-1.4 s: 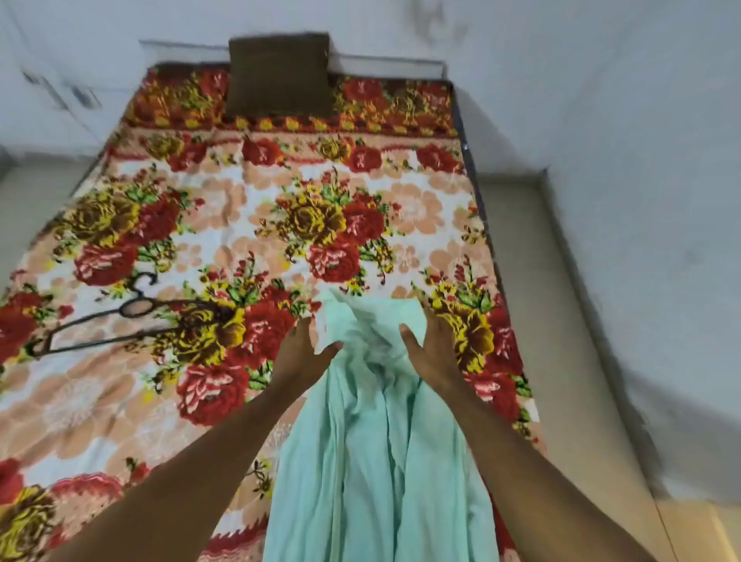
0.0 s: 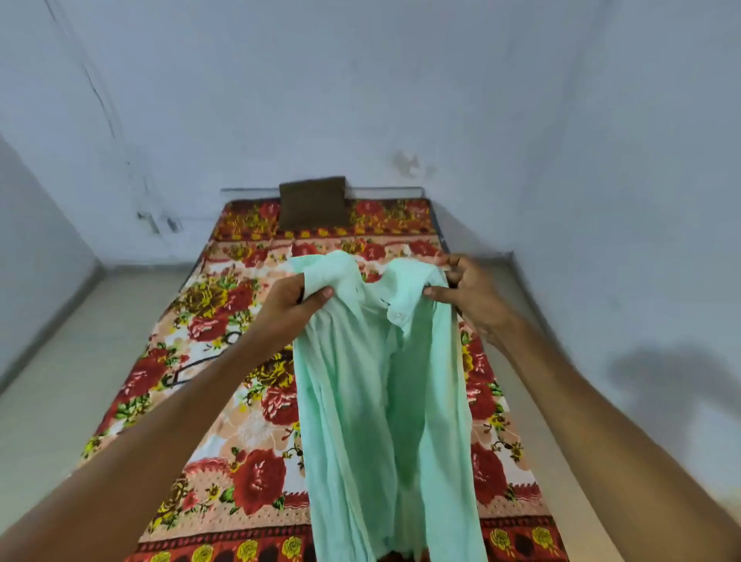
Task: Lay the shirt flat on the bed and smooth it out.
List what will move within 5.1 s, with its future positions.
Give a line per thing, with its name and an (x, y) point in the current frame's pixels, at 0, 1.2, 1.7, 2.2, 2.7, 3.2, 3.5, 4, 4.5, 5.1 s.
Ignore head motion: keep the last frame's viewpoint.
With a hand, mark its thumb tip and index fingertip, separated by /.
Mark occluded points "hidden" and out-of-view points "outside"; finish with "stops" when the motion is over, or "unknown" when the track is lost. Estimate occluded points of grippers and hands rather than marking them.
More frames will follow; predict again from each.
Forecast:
mint green button-up shirt: (384, 411) outside outside outside outside (302, 482) (313, 474) (314, 476) (318, 467) (313, 482)
left hand: (328, 294)/(335, 290) outside outside outside (165, 447)/(126, 363) (277, 368)/(268, 329) (290, 366)/(284, 337) (290, 407)/(279, 392) (272, 408)/(270, 411) (241, 410)/(236, 421)
right hand: (425, 301)/(434, 271) (138, 172)/(228, 27) outside/(154, 107) outside/(87, 500) (216, 476)/(255, 365) (326, 354)/(338, 332) (333, 353)/(343, 336) (325, 403)/(324, 388) (343, 380)/(358, 374) (298, 431)/(292, 413)

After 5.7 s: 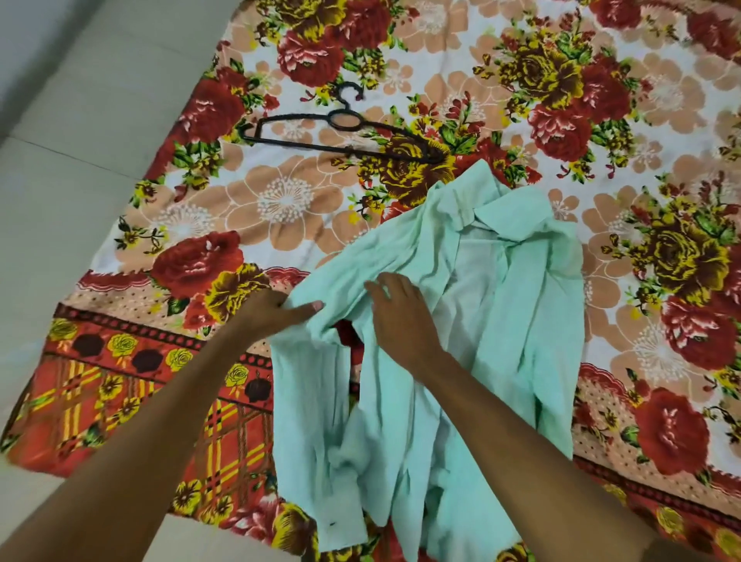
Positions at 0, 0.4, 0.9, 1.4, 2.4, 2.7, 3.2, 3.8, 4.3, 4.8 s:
mint green button-up shirt: (452, 359) (451, 354) (452, 362) (449, 367) (450, 378) (460, 368) (462, 352) (467, 353) (463, 358) (485, 376)
left hand: (317, 302)/(287, 325) (292, 365)/(288, 359) (236, 372)/(230, 371) (232, 434)/(230, 416) (308, 408)/(302, 356) (448, 357)/(450, 318) (521, 368)/(527, 329) (538, 384)/(543, 342) (577, 491)/(578, 451) (634, 504)/(628, 508)
right hand: (378, 310)/(372, 284) (296, 368)/(305, 360) (279, 412)/(286, 400) (249, 455)/(261, 441) (348, 379)/(340, 354) (496, 334)/(501, 314) (629, 350)/(620, 353) (571, 446)/(562, 428) (603, 491)/(606, 491) (614, 526)/(594, 516)

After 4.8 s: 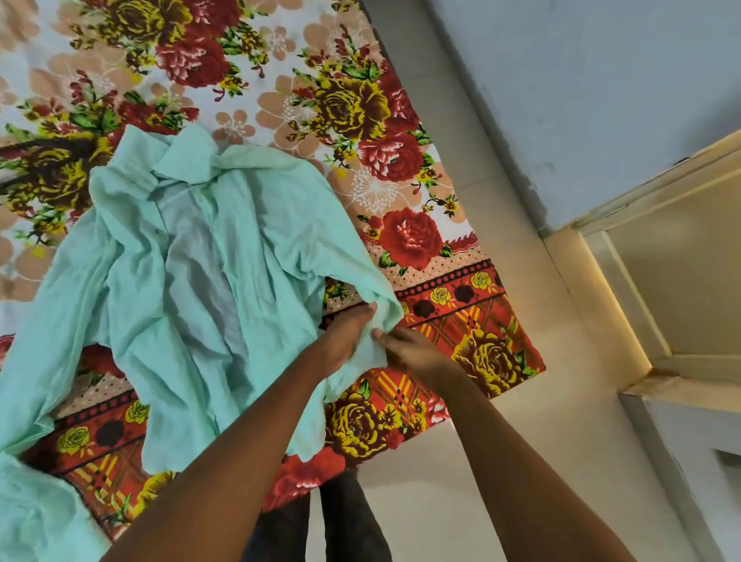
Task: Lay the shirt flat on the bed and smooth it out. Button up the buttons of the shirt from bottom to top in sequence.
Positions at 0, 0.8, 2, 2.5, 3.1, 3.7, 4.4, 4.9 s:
mint green button-up shirt: (211, 299) (217, 299) (213, 295) (203, 303) (197, 316) (195, 328) (188, 339) (187, 343)
left hand: (377, 305)/(388, 310) (390, 320)/(406, 321) (251, 397)/(204, 385) (223, 432)/(191, 414) (191, 457)/(153, 447) (191, 475)/(164, 471) (160, 479)/(131, 478) (142, 495)/(123, 498)
right hand: (375, 330)/(372, 334) (431, 308)/(421, 315) (264, 396)/(275, 380) (271, 410)/(279, 383) (283, 429)/(288, 412) (212, 453)/(223, 458) (196, 450)/(212, 438) (209, 439)/(209, 446)

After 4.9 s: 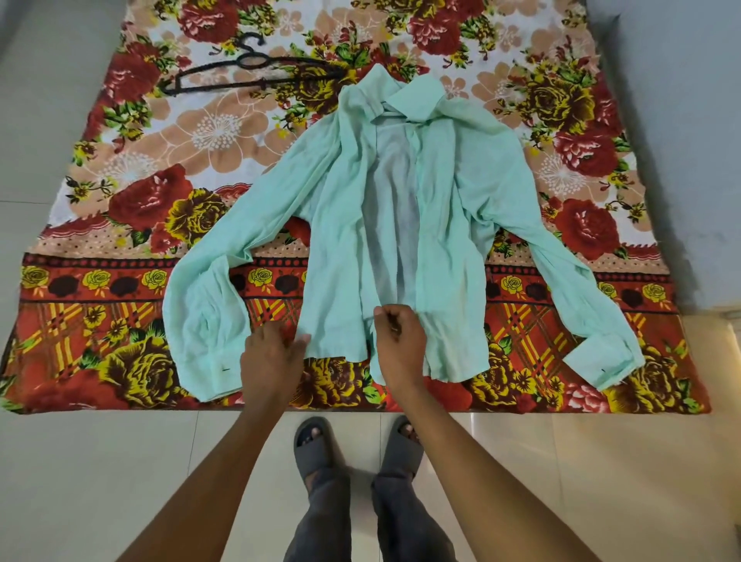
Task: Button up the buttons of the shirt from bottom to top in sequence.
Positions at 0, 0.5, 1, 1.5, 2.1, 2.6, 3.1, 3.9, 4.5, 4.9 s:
left hand: (302, 337)/(285, 335) (257, 340)/(257, 343) (337, 344)/(316, 333) (335, 339)/(330, 344) (324, 321)/(307, 313) (279, 331)/(267, 316) (350, 319)/(337, 288) (351, 300)/(338, 289) (354, 296)/(339, 289) (396, 318)/(386, 311)
right hand: (380, 310)/(378, 316) (377, 309)/(376, 316) (384, 340)/(397, 317) (359, 315)/(362, 308) (362, 295)/(354, 308) (373, 306)/(368, 316) (369, 257)/(374, 262) (370, 185)/(376, 164) (402, 280)/(415, 264) (431, 301)/(426, 289)

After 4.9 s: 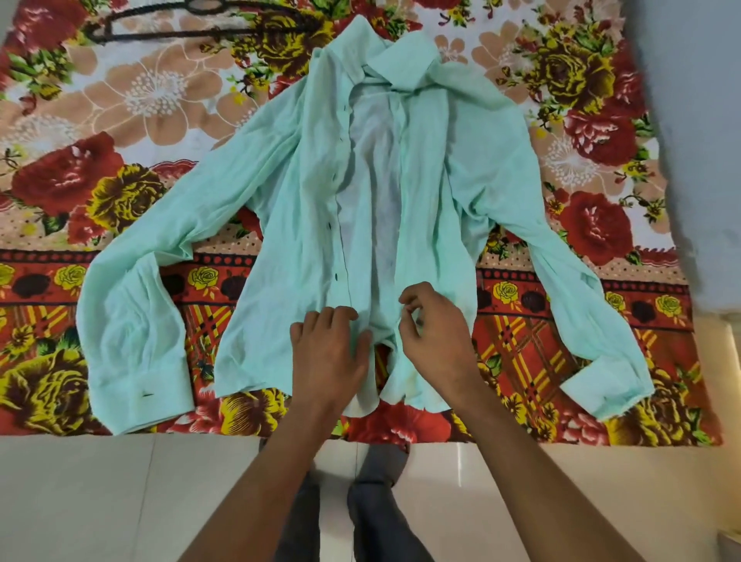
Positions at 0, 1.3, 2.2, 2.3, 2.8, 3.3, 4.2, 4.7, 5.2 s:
left hand: (364, 334)/(353, 325) (414, 314)/(413, 317) (343, 325)/(335, 311) (349, 327)/(337, 320) (341, 323)/(352, 325) (350, 334)/(360, 328) (360, 292)/(351, 302) (357, 281)/(357, 282) (352, 274)/(356, 273)
right hand: (407, 315)/(402, 300) (441, 330)/(427, 317) (388, 327)/(385, 323) (392, 323)/(386, 312) (386, 328)/(378, 325) (373, 326)/(369, 322) (396, 302)/(387, 302) (371, 281)/(374, 286) (373, 271)/(370, 268)

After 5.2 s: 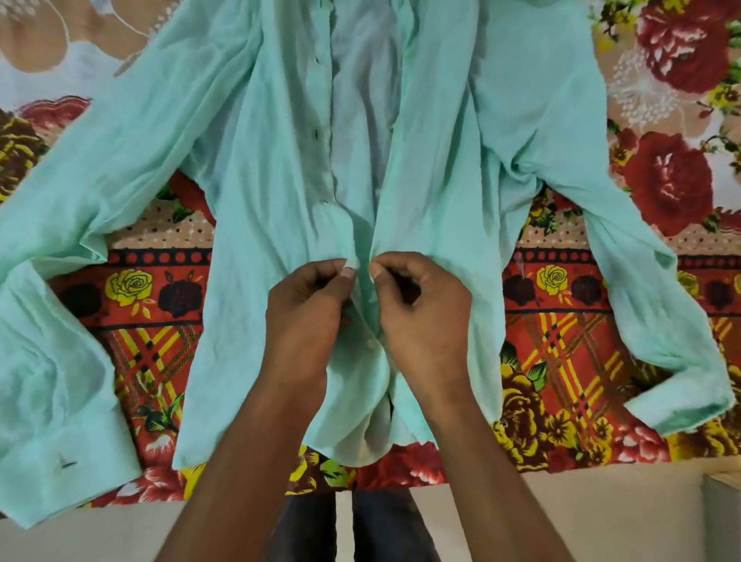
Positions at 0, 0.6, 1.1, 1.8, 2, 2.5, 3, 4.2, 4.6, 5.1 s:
mint green button-up shirt: (361, 168) (363, 165) (364, 179) (365, 178) (364, 178) (365, 175) (364, 178) (368, 148) (373, 146) (379, 144)
left hand: (349, 273)/(356, 272) (345, 271)/(362, 269) (356, 280)/(362, 276) (365, 278)/(361, 274) (366, 280)/(363, 274) (366, 277)/(367, 271) (359, 279)/(363, 278) (360, 191)/(372, 191) (357, 200)/(373, 191) (375, 190)/(379, 189)
right hand: (380, 267)/(375, 263) (381, 265)/(377, 258) (379, 270)/(377, 264) (385, 266)/(381, 266) (382, 268)/(378, 268) (391, 270)/(386, 268) (389, 268)/(386, 268) (387, 183)/(379, 179) (389, 187)/(384, 180) (391, 178)/(387, 181)

